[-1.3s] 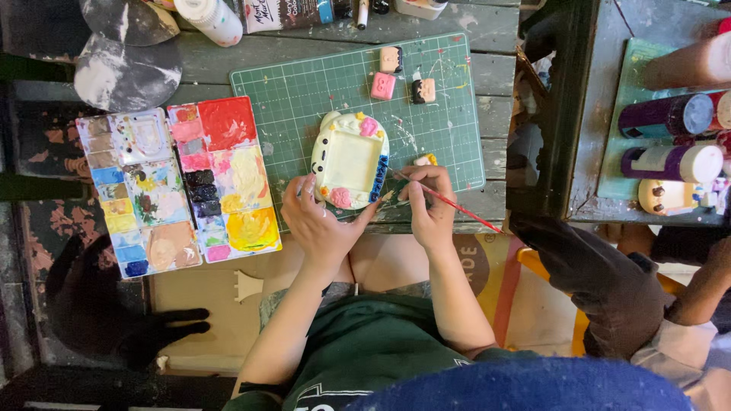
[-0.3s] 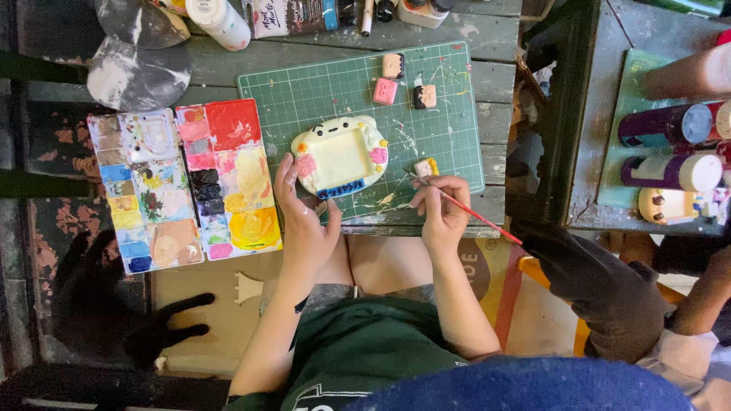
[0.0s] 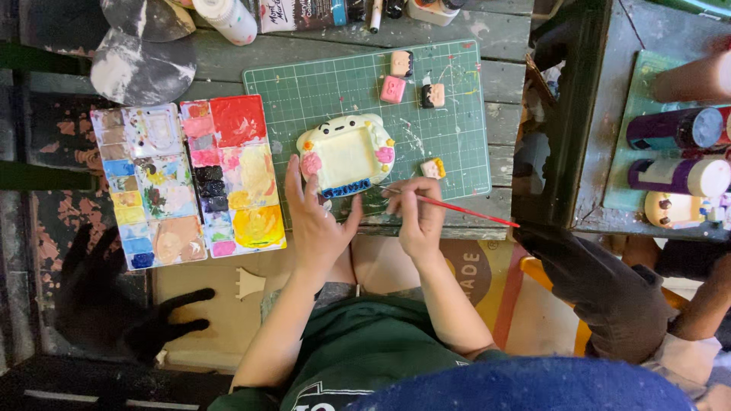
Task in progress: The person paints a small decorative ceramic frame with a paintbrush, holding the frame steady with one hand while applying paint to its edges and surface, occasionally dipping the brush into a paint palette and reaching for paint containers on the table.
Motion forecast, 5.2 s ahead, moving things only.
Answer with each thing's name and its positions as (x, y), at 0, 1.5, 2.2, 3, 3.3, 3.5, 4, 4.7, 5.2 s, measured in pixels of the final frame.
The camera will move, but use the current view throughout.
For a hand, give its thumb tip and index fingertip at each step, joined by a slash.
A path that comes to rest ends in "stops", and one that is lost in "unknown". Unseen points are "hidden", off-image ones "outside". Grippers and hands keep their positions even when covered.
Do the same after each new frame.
red-handled paintbrush: (449, 207) (425, 227) (429, 224) (438, 216) (439, 215) (438, 215) (444, 212) (454, 172) (454, 174)
left hand: (354, 198)/(310, 170) (354, 206)/(314, 187) (355, 207)/(314, 188) (354, 207)/(313, 187) (354, 206)/(313, 187) (354, 205)/(313, 187) (354, 204)/(310, 186) (362, 184)/(309, 152) (365, 195)/(316, 165)
right hand: (409, 192)/(407, 189) (384, 211)/(385, 206) (386, 208)/(387, 202) (398, 201)/(398, 194) (399, 201)/(399, 193) (399, 202)/(399, 193) (421, 193)/(418, 183) (432, 149)/(431, 143) (435, 147)/(436, 142)

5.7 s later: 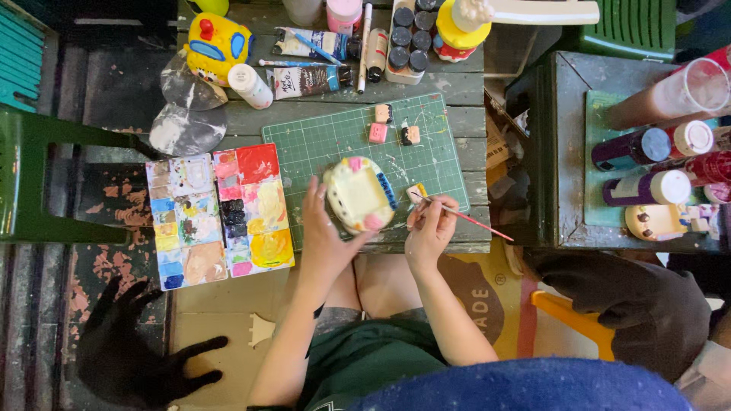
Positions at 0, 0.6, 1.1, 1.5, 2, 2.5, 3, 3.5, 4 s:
cream decorative ceramic frame: (359, 195) (353, 188) (361, 187) (369, 194) (371, 194) (359, 191) (368, 190) (372, 187) (381, 189)
red-handled paintbrush: (461, 216) (464, 222) (466, 222) (468, 225) (468, 223) (468, 212) (465, 216) (460, 214) (499, 138)
left hand: (371, 228)/(321, 186) (370, 226)/(320, 191) (368, 222)/(331, 201) (365, 228)/(344, 220) (362, 232)/(346, 221) (366, 227)/(323, 201) (375, 225)/(329, 177) (380, 219)/(332, 179) (398, 221)/(351, 179)
right hand: (439, 196)/(438, 192) (439, 203)/(440, 200) (441, 203)/(440, 199) (445, 206)/(445, 202) (443, 205)/(442, 201) (437, 197)/(436, 197) (444, 193)/(439, 187) (438, 187)/(441, 186) (477, 116)/(479, 115)

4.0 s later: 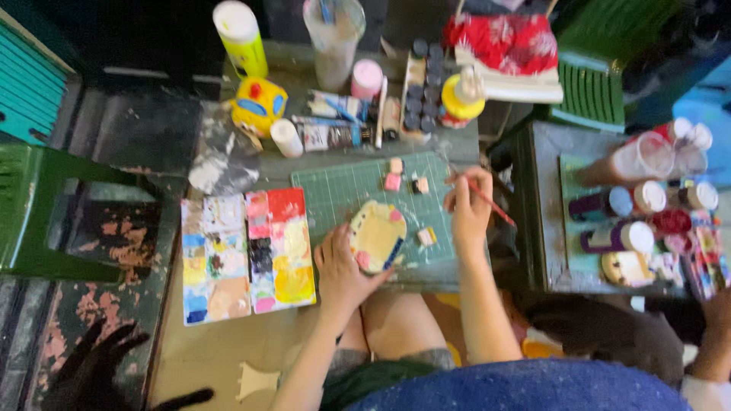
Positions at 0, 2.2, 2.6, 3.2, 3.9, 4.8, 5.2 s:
cream decorative ceramic frame: (377, 236) (386, 241) (380, 241) (376, 238) (381, 240) (383, 238) (390, 229)
red-handled paintbrush: (482, 195) hidden hidden (390, 30) (343, 124) (368, 113) (341, 218)
right hand: (463, 176)/(464, 175) (373, 2)/(384, 8) (355, 14)/(367, 19) (385, 12)/(389, 11) (350, 121)/(355, 117) (377, 103)/(371, 107) (340, 218)/(346, 212)

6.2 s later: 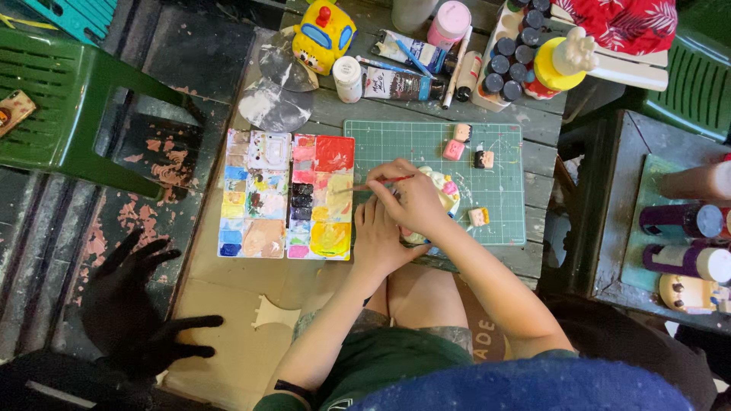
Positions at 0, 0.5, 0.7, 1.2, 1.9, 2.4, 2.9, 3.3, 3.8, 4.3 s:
cream decorative ceramic frame: (429, 204) (428, 204) (427, 204) (425, 204) (421, 205) (409, 214) (393, 218) stops
red-handled paintbrush: (375, 185) (372, 195) (371, 193) (370, 188) (368, 188) (502, 277) (479, 259) (464, 257) (466, 258) (469, 258)
left hand: (427, 246)/(397, 195) (427, 244)/(399, 196) (426, 245)/(397, 195) (423, 245)/(393, 197) (420, 246)/(390, 195) (416, 252)/(379, 199) (400, 258)/(359, 208) stops
right hand: (372, 185)/(372, 182) (374, 198)/(369, 193) (372, 196)/(369, 193) (370, 191)/(371, 191) (367, 186)/(366, 187) (485, 252)/(483, 248) (454, 250)/(451, 253) (436, 251)/(436, 252) (433, 253)/(434, 252) (439, 250)/(438, 249)

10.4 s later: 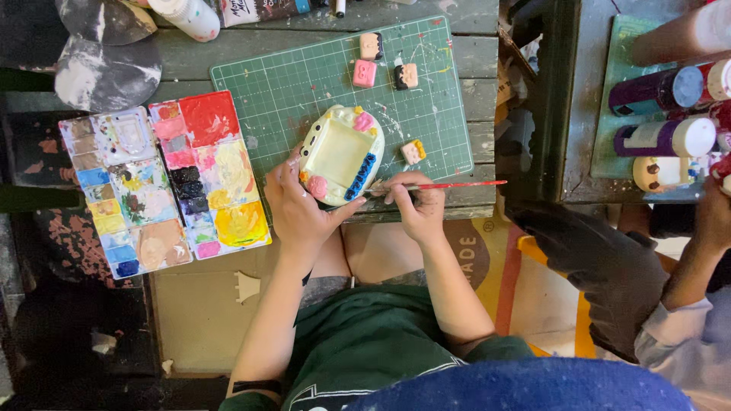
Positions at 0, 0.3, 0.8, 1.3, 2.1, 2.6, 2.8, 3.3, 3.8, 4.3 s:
cream decorative ceramic frame: (342, 155) (342, 155) (341, 155) (340, 157) (357, 147) (378, 137) (381, 137) (380, 138) (366, 147) (355, 163)
red-handled paintbrush: (437, 186) (440, 186) (438, 183) (441, 182) (388, 141) (305, 115) (311, 111) (307, 104) (410, 95) (466, 198)
left hand: (363, 198)/(297, 154) (363, 198)/(297, 155) (362, 198)/(298, 154) (361, 199)/(296, 154) (379, 193)/(316, 152) (393, 186)/(342, 149) (395, 182)/(343, 149) (395, 184)/(341, 149) (396, 200)/(337, 165) (380, 213)/(326, 181)
right hand: (395, 186)/(392, 185) (398, 184)/(393, 184) (398, 179)/(393, 180) (403, 176)/(398, 175) (356, 149)/(358, 144) (289, 129)/(290, 124) (292, 126)/(298, 129) (287, 118)/(295, 127) (377, 98)/(368, 95) (437, 169)/(443, 168)

